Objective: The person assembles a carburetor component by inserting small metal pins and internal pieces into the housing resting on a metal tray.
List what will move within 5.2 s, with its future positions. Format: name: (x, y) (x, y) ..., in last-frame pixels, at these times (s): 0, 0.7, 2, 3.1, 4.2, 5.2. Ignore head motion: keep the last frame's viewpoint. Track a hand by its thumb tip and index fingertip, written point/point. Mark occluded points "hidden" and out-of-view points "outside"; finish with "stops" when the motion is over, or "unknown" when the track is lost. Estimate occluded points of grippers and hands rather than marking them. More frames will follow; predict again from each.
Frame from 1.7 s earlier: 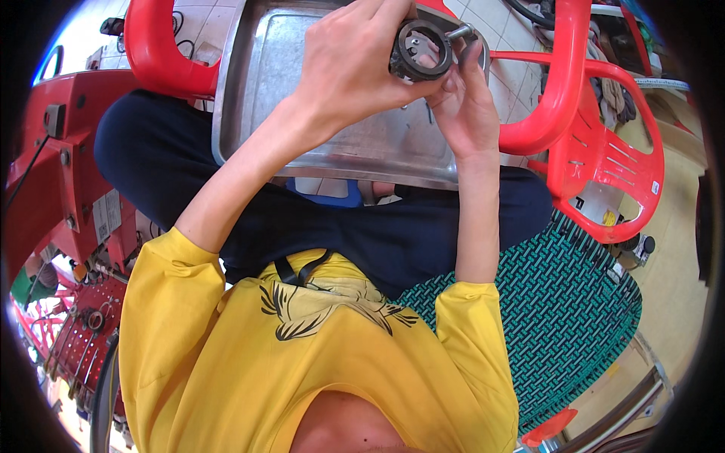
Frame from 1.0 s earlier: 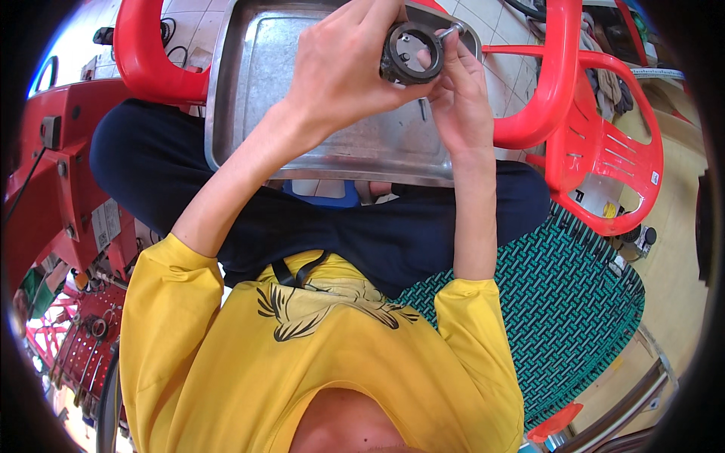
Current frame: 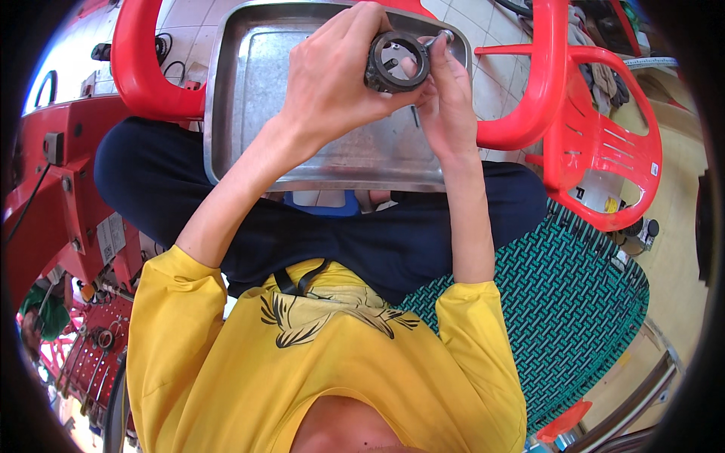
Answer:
right hand: (438, 44)/(408, 36) (456, 42)/(426, 46) (453, 39)/(421, 40) (440, 39)/(422, 35) (451, 43)/(420, 42) (456, 40)/(424, 38)

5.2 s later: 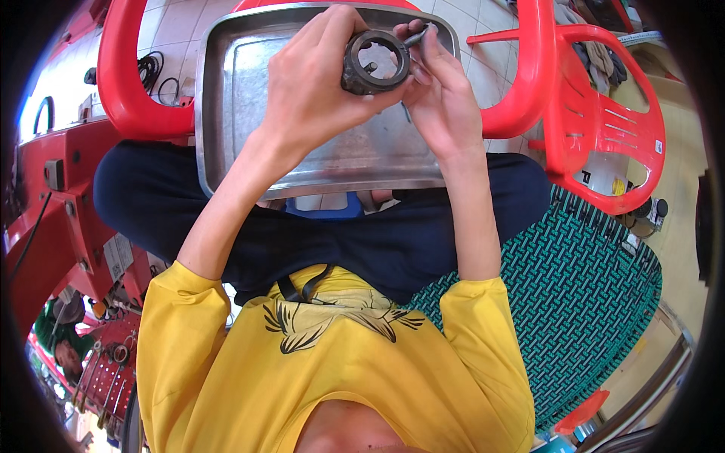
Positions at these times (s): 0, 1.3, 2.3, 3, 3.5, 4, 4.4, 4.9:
right hand: (434, 28)/(402, 30) (438, 30)/(405, 35) (422, 39)/(418, 20) (434, 39)/(423, 11) (437, 41)/(430, 19) (425, 33)/(426, 19) (435, 36)/(405, 39) (430, 34)/(410, 34)

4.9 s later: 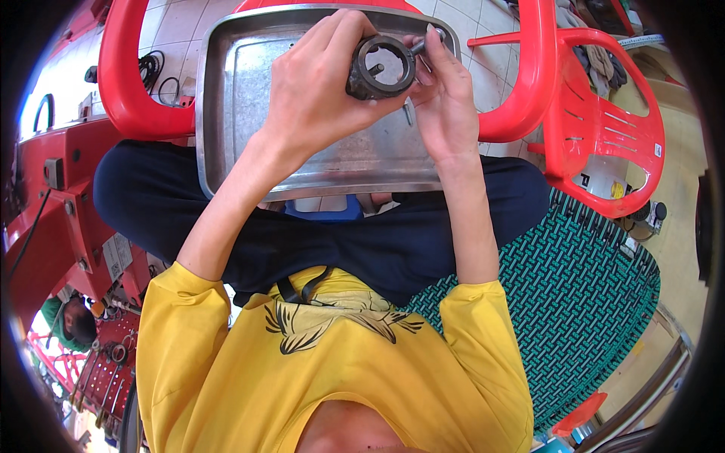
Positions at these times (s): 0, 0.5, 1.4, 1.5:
left hand: (408, 84)/(379, 40) (410, 86)/(379, 41) (402, 77)/(365, 40) (401, 77)/(365, 40)
right hand: (432, 38)/(412, 37) (429, 39)/(417, 32) (391, 101)/(394, 87) (392, 101)/(394, 87)

